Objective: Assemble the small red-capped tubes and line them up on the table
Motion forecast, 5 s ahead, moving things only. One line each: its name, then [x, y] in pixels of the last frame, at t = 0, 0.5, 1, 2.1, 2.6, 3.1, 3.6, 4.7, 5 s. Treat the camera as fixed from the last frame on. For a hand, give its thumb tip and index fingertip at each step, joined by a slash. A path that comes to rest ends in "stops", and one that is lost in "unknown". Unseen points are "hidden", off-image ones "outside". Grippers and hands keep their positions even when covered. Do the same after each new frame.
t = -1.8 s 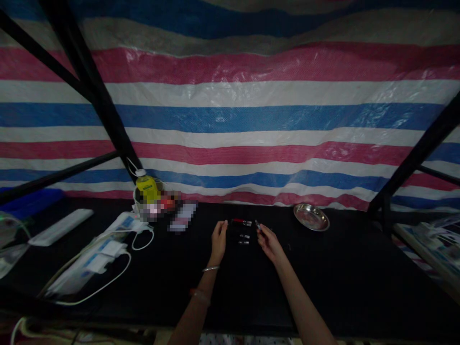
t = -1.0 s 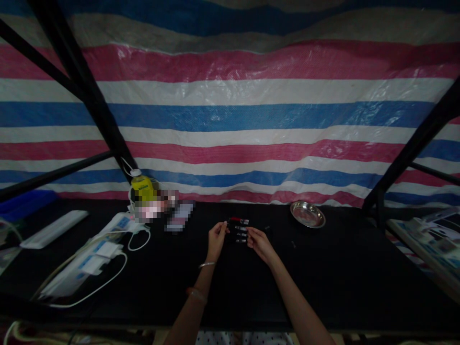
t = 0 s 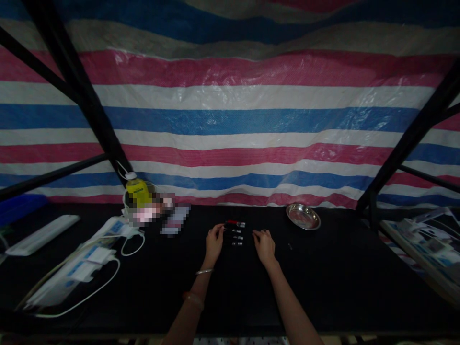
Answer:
right hand: [256, 234]/[251, 232] [260, 231]/[257, 229] [271, 231]/[282, 226] [243, 227]/[241, 225] [243, 226]/[242, 225] [236, 234]/[235, 235] [240, 231]/[237, 228] [244, 227]/[242, 227] [253, 225]/[253, 225]

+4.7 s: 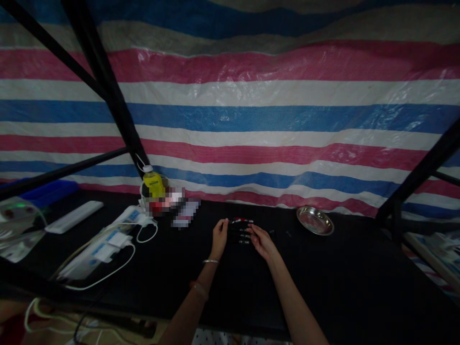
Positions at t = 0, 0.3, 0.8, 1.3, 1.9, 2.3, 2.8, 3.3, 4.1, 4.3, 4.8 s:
left hand: [229, 220]/[230, 226] [230, 220]/[231, 224] [232, 221]/[232, 222] [245, 219]/[243, 218] [239, 215]/[237, 211] [235, 221]/[233, 216] [234, 222]/[236, 218] [234, 225]/[237, 219] [230, 220]/[231, 220] stops
right hand: [252, 225]/[250, 225] [261, 224]/[261, 224] [259, 223]/[259, 221] [252, 226]/[250, 225] [264, 226]/[261, 220] [264, 233]/[258, 223] [258, 232]/[254, 228] [262, 229]/[258, 226] [250, 224]/[249, 222] [251, 228]/[249, 226] [257, 221]/[256, 219]

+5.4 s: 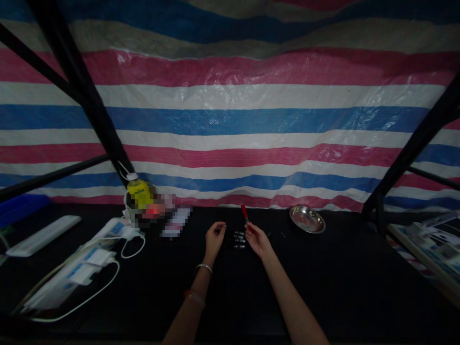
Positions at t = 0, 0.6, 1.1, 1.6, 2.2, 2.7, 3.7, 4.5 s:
red pen: [245, 215] [234, 226] [233, 224] [236, 225] [240, 227] [230, 223] [240, 231] [241, 230]
small red pen cap: hidden hidden hidden hidden [246, 224] [261, 223] hidden hidden
left hand: [226, 225]/[226, 225] [226, 226]/[225, 219] [231, 229]/[226, 217] [234, 230]/[230, 218] [235, 231]/[238, 226] [228, 225]/[230, 223] [244, 244]/[242, 228] [242, 236]/[240, 222]
right hand: [249, 224]/[248, 223] [243, 228]/[242, 226] [242, 230]/[242, 226] [246, 226]/[244, 224] [250, 224]/[250, 221] [261, 225]/[258, 219] [254, 229]/[269, 222] [263, 230]/[265, 224]

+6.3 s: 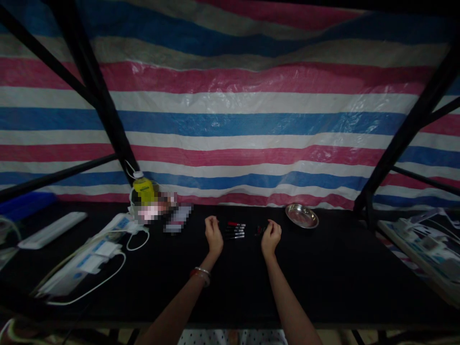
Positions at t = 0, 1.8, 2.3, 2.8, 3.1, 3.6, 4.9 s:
right hand: [273, 225]/[268, 221] [271, 223]/[267, 221] [271, 224]/[267, 221] [279, 228]/[284, 223] [268, 231]/[275, 226] [265, 236]/[267, 228] [268, 239]/[265, 238]

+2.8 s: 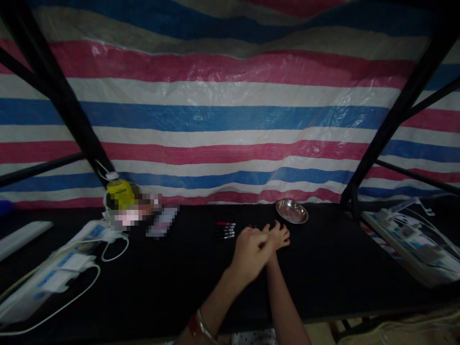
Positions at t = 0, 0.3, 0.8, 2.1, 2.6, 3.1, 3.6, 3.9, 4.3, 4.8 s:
left hand: [263, 229]/[262, 247] [228, 229]/[226, 227] [232, 242]/[229, 235] [252, 246]/[256, 247] [252, 249]/[256, 244] [256, 249]/[260, 239] [256, 248]/[259, 237] [255, 248]/[259, 237] stops
right hand: [270, 226]/[274, 220] [259, 229]/[266, 224] [256, 234]/[257, 226] [259, 238]/[256, 236] [257, 233]/[256, 232] stops

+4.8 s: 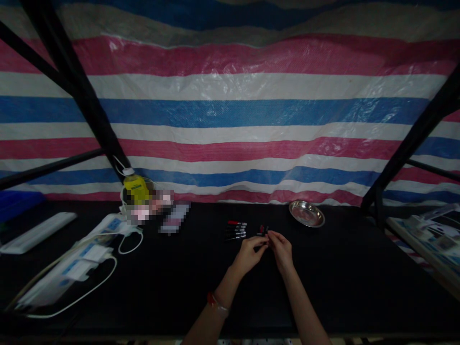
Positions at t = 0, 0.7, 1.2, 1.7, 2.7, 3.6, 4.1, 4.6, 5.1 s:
black pen: [236, 237] [236, 237] [237, 237] [239, 237] [250, 238] [250, 238] [247, 233] [237, 238] [236, 240]
small black pen cap: [267, 239] [266, 238] [260, 236] [260, 235] [257, 236] [256, 235] [259, 233] hidden hidden
left hand: [267, 246]/[272, 240] [266, 243]/[270, 240] [262, 241]/[261, 239] [246, 241]/[243, 234] [256, 237]/[258, 235] [256, 236]/[259, 231] [250, 237]/[249, 232] [233, 242]/[231, 237] [227, 243]/[226, 240]
right hand: [269, 232]/[269, 232] [267, 233]/[268, 230] [261, 237]/[260, 229] [262, 236]/[263, 232] [261, 238]/[256, 229] [257, 235]/[255, 231] [263, 231]/[261, 230] [248, 238]/[247, 236] [246, 242]/[245, 238]

